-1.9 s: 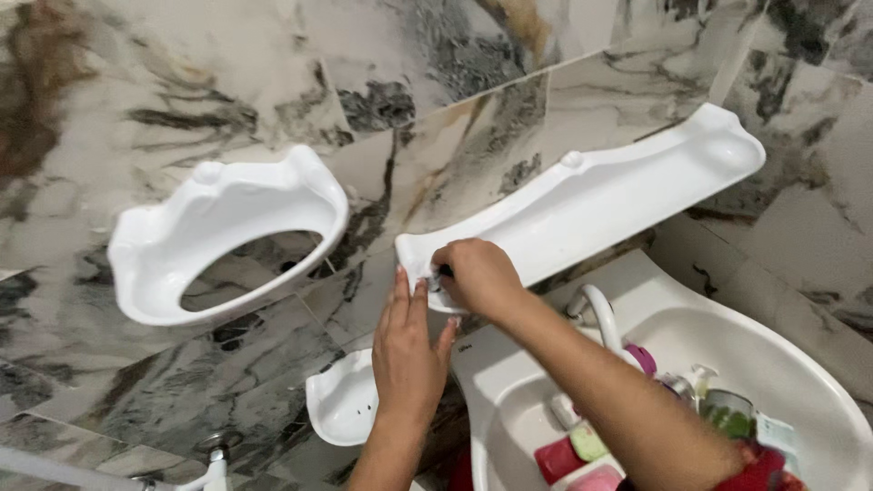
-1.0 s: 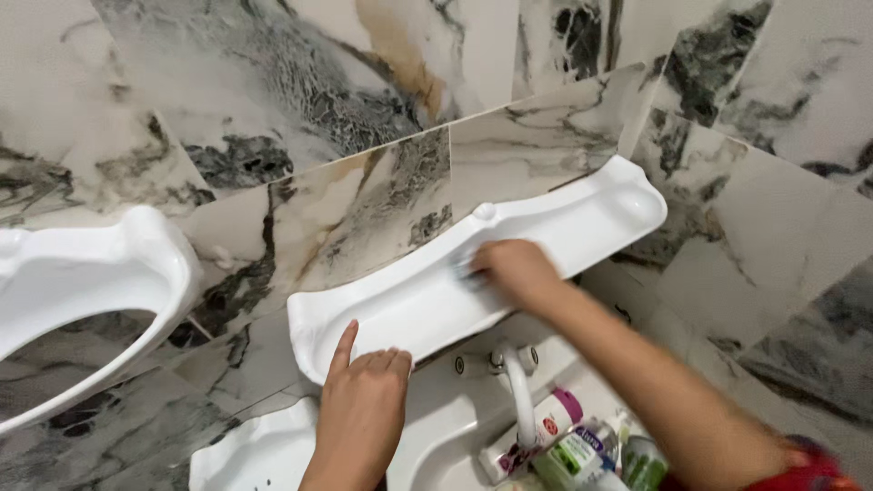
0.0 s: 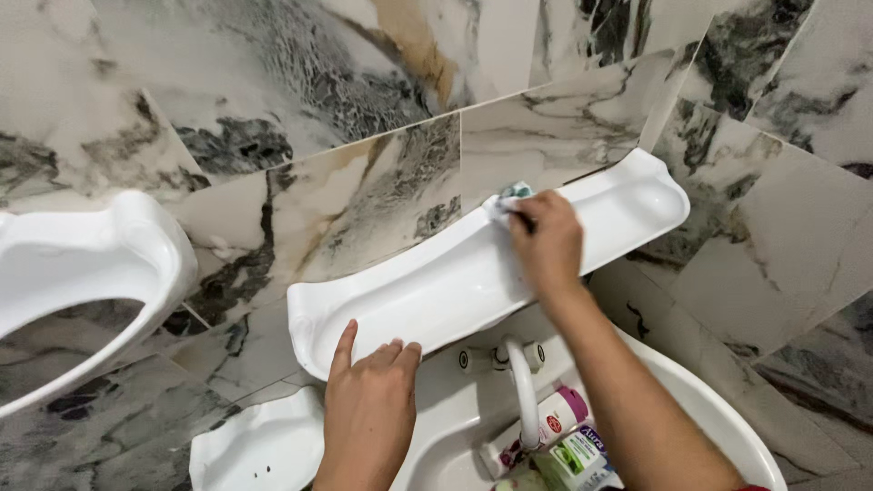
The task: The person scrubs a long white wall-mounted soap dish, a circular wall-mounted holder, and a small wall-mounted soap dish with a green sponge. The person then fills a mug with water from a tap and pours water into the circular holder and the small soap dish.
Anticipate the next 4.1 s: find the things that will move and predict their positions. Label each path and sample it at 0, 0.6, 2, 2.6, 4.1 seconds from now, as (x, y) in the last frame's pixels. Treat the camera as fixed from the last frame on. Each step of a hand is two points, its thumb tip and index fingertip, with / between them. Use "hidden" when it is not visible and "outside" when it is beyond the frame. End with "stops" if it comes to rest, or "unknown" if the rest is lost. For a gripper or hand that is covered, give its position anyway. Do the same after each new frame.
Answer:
green sponge: (510, 200) (538, 207) (615, 211) (499, 271) (505, 330)
left hand: (397, 372)/(411, 348) (408, 366)/(418, 345) (419, 368)/(413, 350) (356, 398)/(335, 370) (402, 373)/(432, 342)
right hand: (500, 224)/(502, 212) (542, 224)/(540, 203) (624, 225)/(618, 204) (507, 285)/(506, 269) (496, 346)/(512, 321)

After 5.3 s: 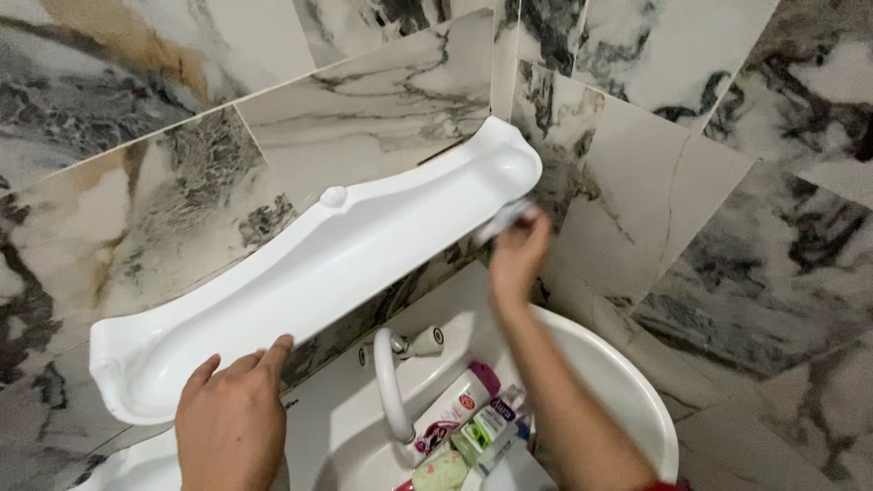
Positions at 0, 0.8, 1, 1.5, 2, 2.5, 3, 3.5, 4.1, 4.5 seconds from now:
green sponge: (505, 221) (535, 166) (542, 179) (539, 186) (492, 231) (449, 255) (431, 270) (386, 298) (380, 295) (321, 327)
left hand: (260, 384)/(286, 344) (260, 389)/(284, 348) (259, 390)/(285, 346) (260, 397)/(285, 341) (259, 397)/(286, 341) (259, 389)/(283, 333) (269, 384)/(284, 342) (246, 390)/(272, 348) (139, 442)/(118, 415) (135, 435)/(118, 405)
right hand: (503, 232)/(519, 214) (545, 170)/(537, 149) (553, 182)/(546, 162) (550, 190)/(545, 175) (504, 241)/(513, 224) (457, 264)/(465, 245) (440, 279)/(438, 265) (389, 305)/(387, 292) (361, 319)/(360, 309) (308, 351)/(307, 337)

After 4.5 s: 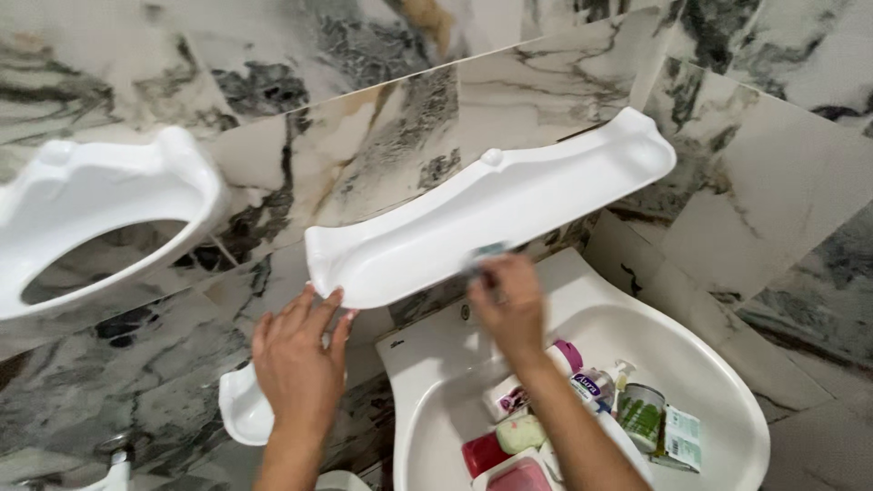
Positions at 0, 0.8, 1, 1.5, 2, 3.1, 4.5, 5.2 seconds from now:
green sponge: (487, 258) (381, 289) (372, 288) (351, 250) hidden (390, 238) (388, 273) (450, 335)
left hand: (350, 318)/(338, 294) (319, 339)/(315, 294) (288, 350)/(266, 310) (275, 359)/(259, 324) (270, 363)/(260, 336) (279, 349)/(271, 312) (305, 346)/(299, 299) (307, 428)/(300, 390)
right hand: (474, 277)/(474, 265) (351, 338)/(337, 319) (339, 334)/(322, 316) (312, 310)/(305, 288) (317, 293)/(316, 276) (368, 251)/(358, 235) (364, 293)/(364, 272) (431, 358)/(424, 343)

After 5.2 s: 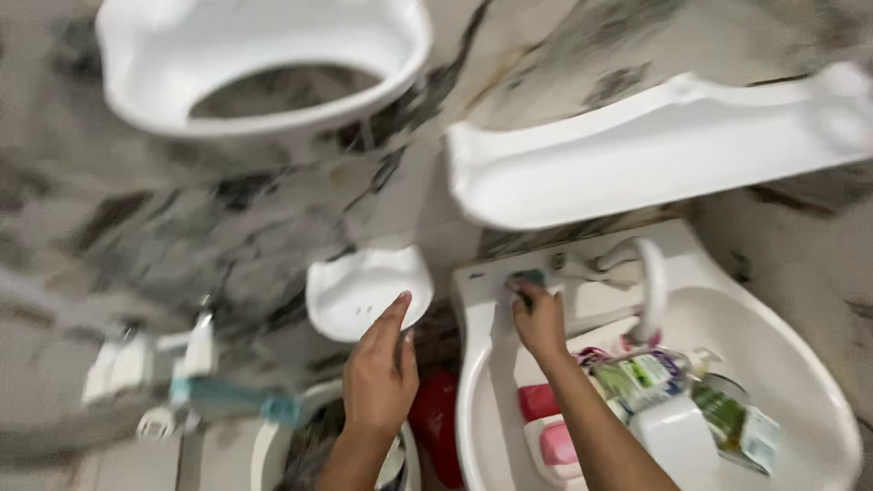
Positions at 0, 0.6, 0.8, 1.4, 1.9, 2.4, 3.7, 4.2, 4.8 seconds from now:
white floral plastic mug: (391, 464) (391, 464) (391, 464) (384, 437) (374, 452) (270, 432) (256, 418) stops
round white tap knob: (155, 424) (155, 424) (155, 424) (155, 424) (155, 424) (155, 424) (191, 426) (203, 419) (216, 411)
left hand: (407, 335)/(405, 297) (337, 437)/(324, 408) (347, 456)/(337, 432) (370, 459)/(364, 440) (355, 464)/(348, 443) (206, 430)/(181, 411) (229, 386)/(233, 405) (226, 384)/(234, 415) (217, 384)/(229, 420)
right hand: (515, 300)/(510, 283) (365, 405)/(362, 393) (385, 426)/(385, 417) (406, 452)/(400, 453) (400, 445)/(389, 435) (299, 409)/(293, 381) (287, 406)/(298, 383) (290, 412)/(304, 385) (289, 414)/(305, 391)

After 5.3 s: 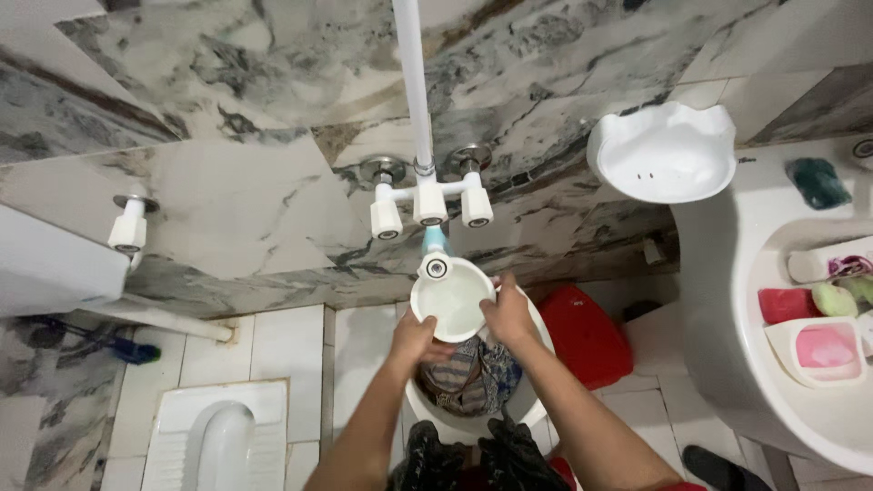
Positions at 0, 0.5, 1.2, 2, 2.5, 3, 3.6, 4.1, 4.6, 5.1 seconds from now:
white floral plastic mug: (452, 299) (439, 308) (446, 304) (448, 304) (450, 307) (450, 309) (448, 310) (463, 324) (512, 337) (592, 300)
left hand: (433, 313)/(419, 303) (422, 319)/(417, 302) (427, 323)/(424, 307) (427, 324)/(423, 304) (427, 322)/(424, 305) (427, 326)/(424, 307) (425, 329)/(420, 310) (434, 340)/(426, 315) (468, 334)/(475, 310) (544, 249)/(529, 272)
right hand: (486, 302)/(496, 281) (436, 271)/(425, 274) (452, 276)/(424, 259) (441, 269)/(432, 255) (441, 292)/(425, 237) (446, 272)/(433, 257) (443, 280)/(444, 249) (434, 273)/(441, 244) (526, 294)/(547, 296) (657, 258)/(653, 268)

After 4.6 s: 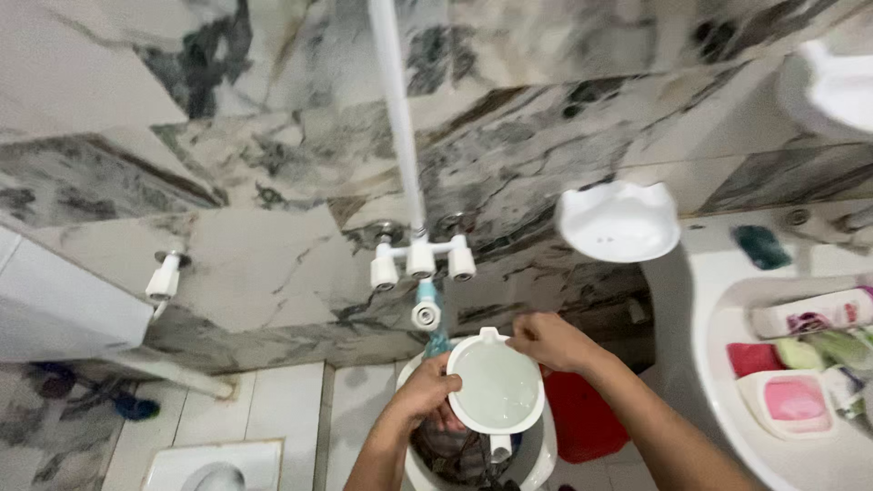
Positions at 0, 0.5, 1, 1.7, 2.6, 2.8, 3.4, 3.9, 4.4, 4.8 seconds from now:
white floral plastic mug: (495, 386) (553, 354) (670, 299) (778, 208) (764, 132) (793, 115) outside outside outside outside
left hand: (456, 383)/(464, 360) (511, 310)/(502, 328) (593, 260)/(605, 303) (714, 64)/(699, 130) (685, 3)/(673, 52) outside/(697, 48) outside/(852, 67) outside outside outside/(855, 110)
right hand: (505, 346)/(526, 348) (603, 318)/(604, 325) (767, 238)/(739, 259) (725, 126)/(685, 146) (783, 9)/(700, 27) outside outside outside outside outside

